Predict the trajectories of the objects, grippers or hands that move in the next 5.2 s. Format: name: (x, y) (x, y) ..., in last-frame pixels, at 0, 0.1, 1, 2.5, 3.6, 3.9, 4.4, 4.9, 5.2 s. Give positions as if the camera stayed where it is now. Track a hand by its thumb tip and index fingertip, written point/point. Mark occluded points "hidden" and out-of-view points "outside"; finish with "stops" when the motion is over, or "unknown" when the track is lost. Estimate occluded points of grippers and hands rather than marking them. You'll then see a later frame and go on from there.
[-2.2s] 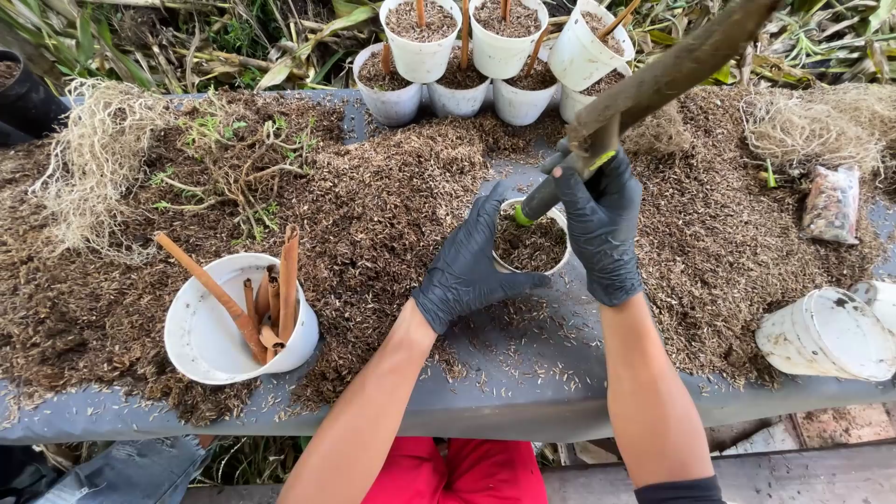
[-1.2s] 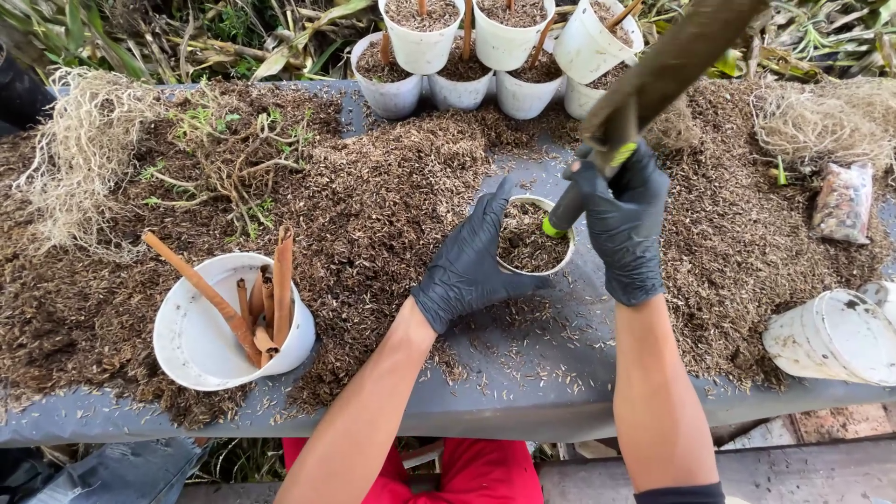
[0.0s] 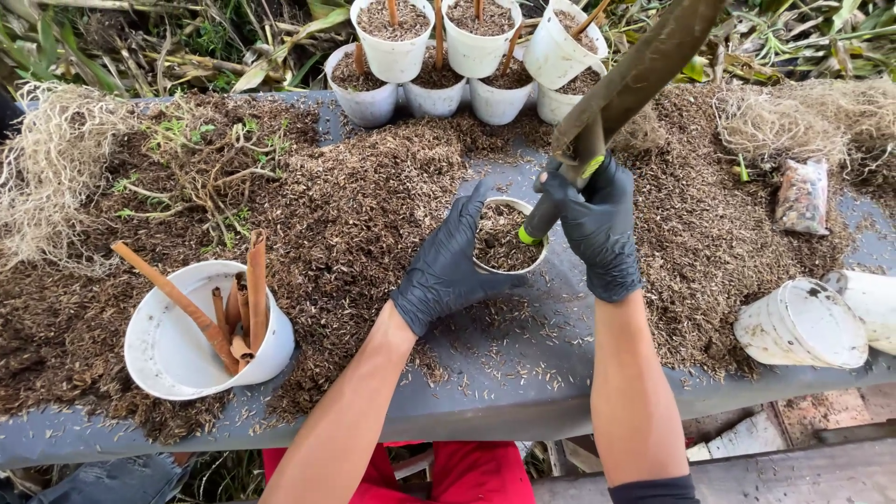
garden trowel with gray and green handle: (591, 140) (605, 138) (579, 147) (573, 153) (581, 147) (571, 150) (595, 149) (567, 153) (556, 158)
right hand: (536, 172)/(550, 168) (552, 164)/(562, 166) (525, 178)/(539, 170) (514, 187)/(529, 177) (526, 177)/(540, 170) (534, 177)/(537, 171) (535, 172)/(536, 177) (508, 181)/(516, 170) (506, 183)/(506, 185)

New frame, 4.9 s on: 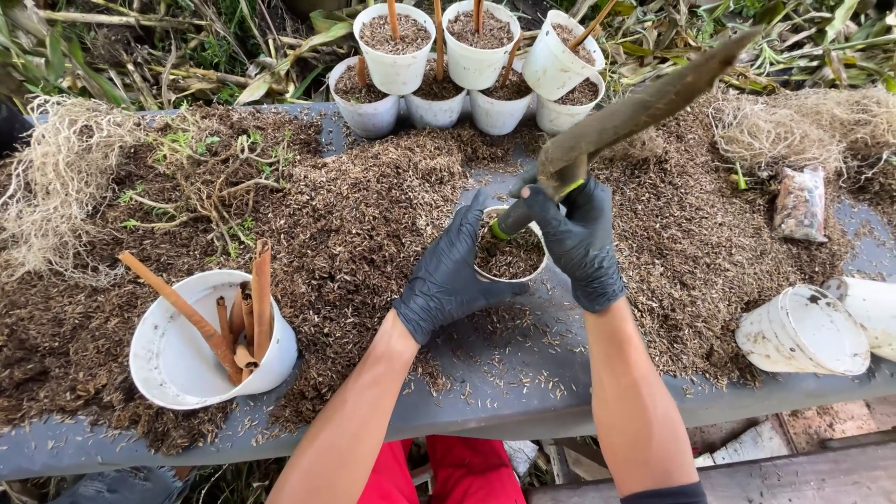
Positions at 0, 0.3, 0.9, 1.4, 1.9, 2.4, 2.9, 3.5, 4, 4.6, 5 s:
garden trowel with gray and green handle: (567, 162) (556, 167) (554, 170) (558, 170) (590, 159) (569, 164) (592, 156) (593, 164) (564, 175) (559, 180) (546, 175)
left hand: (531, 292)/(484, 184) (528, 289)/(481, 182) (533, 295)/(478, 184) (524, 292)/(471, 180) (530, 292)/(473, 182) (526, 290)/(474, 179) (529, 293)/(476, 182) (526, 291)/(475, 181) (531, 289)/(478, 179) (522, 293)/(479, 183) (512, 298)/(482, 195)
right hand: (509, 190)/(517, 178) (508, 191)/(507, 193) (491, 201)/(495, 194) (504, 204)/(507, 195) (536, 192)/(537, 194) (518, 205)/(530, 204) (541, 186)/(549, 201) (535, 195)/(544, 203) (506, 215)/(518, 208) (504, 217)/(513, 217) (490, 217)/(499, 205)

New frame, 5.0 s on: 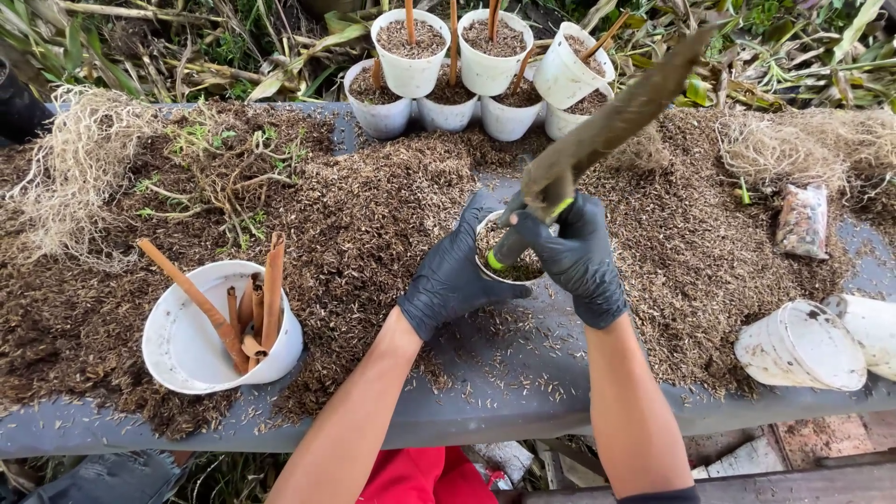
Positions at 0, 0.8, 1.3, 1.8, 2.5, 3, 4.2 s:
garden trowel with gray and green handle: (554, 182) (556, 170) (575, 181) (553, 173) (579, 146) (600, 149) (569, 171)
left hand: (516, 301)/(490, 198) (521, 289)/(496, 211) (517, 291)/(496, 212) (532, 289)/(505, 213) (525, 290)/(484, 193) (530, 290)/(482, 185) (532, 293)/(486, 189)
right hand: (497, 220)/(507, 209) (497, 207)/(518, 189) (516, 197)/(527, 192) (516, 202)/(528, 193) (531, 181)/(543, 183) (545, 181)/(559, 177) (516, 209)/(532, 197)

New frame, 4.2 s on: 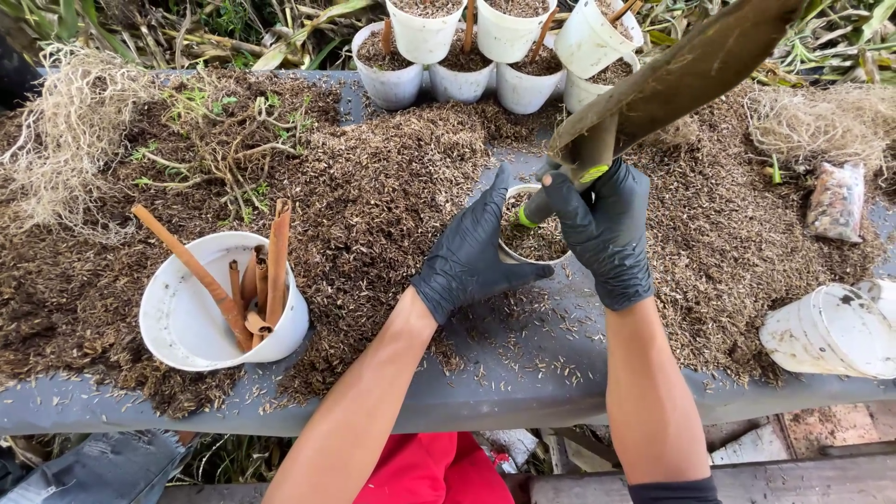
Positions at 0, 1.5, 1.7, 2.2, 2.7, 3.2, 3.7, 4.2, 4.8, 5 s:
garden trowel with gray and green handle: (596, 140) (618, 123) (602, 121) (610, 132) (647, 122) (709, 108) (654, 105) stops
small white plastic cup of soil: (533, 230) (539, 232) (540, 231) (540, 231) (543, 233) (521, 218) (514, 196) (520, 216) (531, 223) (533, 220)
left hand: (549, 273)/(503, 161) (550, 273)/(511, 164) (550, 269)/(509, 164) (549, 271)/(513, 164) (553, 278)/(515, 164) (536, 233)/(489, 166) (537, 224)/(468, 139) (542, 251)/(484, 155) (547, 262)/(497, 158) (542, 256)/(504, 157)
right hand: (536, 181)/(554, 169) (556, 151)/(575, 148) (547, 154)/(565, 151) (550, 156)/(562, 152) (587, 137)/(590, 137) (657, 118)/(651, 125) (595, 123)/(605, 137) (578, 125)/(599, 128) (588, 126)/(604, 131) (588, 123)/(605, 126)

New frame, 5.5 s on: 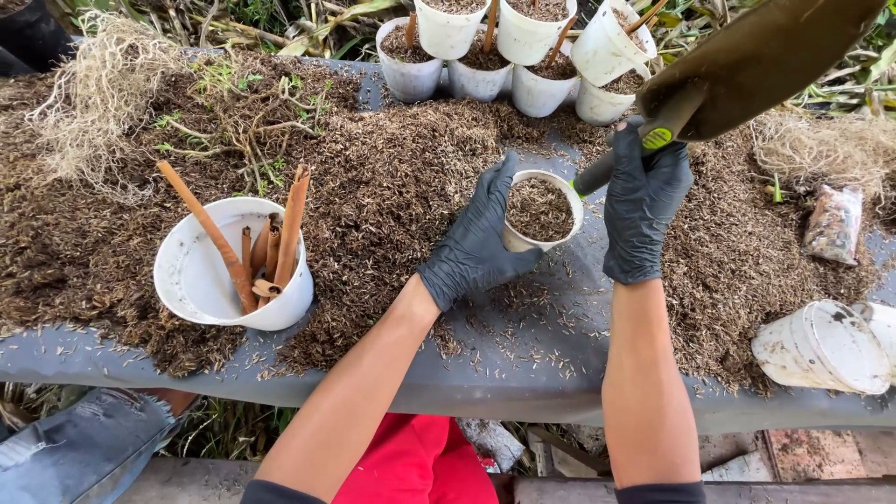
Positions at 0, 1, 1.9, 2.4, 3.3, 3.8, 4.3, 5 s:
garden trowel with gray and green handle: (675, 109) (667, 110) (656, 106) (656, 109) (673, 97) (666, 106) (651, 106) (663, 107)
right hand: (627, 120)/(631, 134) (614, 124)/(625, 126) (595, 125)/(614, 120) (594, 120)/(606, 122) (612, 122)/(631, 110) (614, 133)/(627, 120) (600, 127)/(614, 117) (603, 123)/(621, 112)

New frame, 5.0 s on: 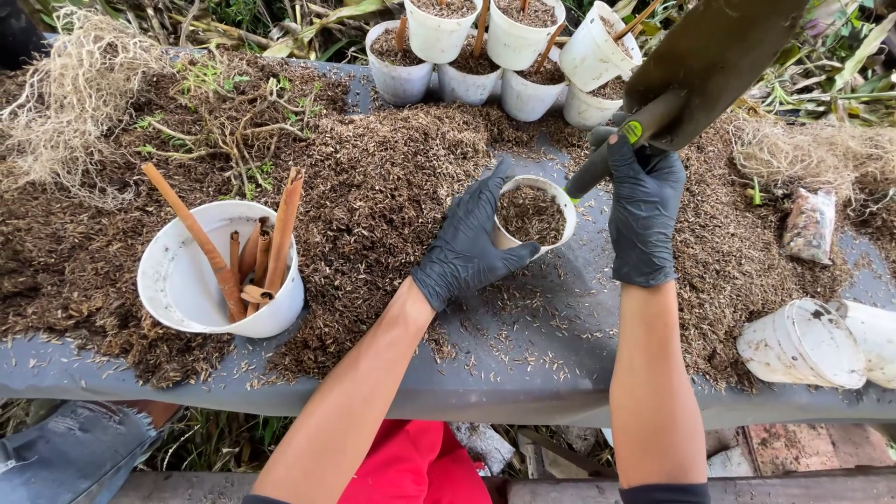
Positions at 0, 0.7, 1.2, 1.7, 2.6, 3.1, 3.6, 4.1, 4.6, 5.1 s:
garden trowel with gray and green handle: (655, 112) (669, 194) (659, 257) (668, 269) stops
small white plastic cup of soil: (532, 218) (537, 218) (539, 234) stops
left hand: (543, 246)/(510, 154) (548, 252)/(515, 160) (558, 265)/(521, 151) (510, 161)/(495, 79) (539, 109)/(521, 42) (392, 98)/(413, 109) (360, 432)/(380, 420) (288, 478)/(284, 446) (310, 472)/(291, 460) unknown
right hand: (595, 127)/(613, 117) (660, 216)/(656, 216) (651, 253)/(661, 302) (679, 268)/(691, 268) (478, 292)/(429, 261) (530, 294)/(526, 279) (659, 306)/(658, 296) (643, 307)/(652, 293) (646, 309)/(654, 297) (650, 307)/(658, 296)

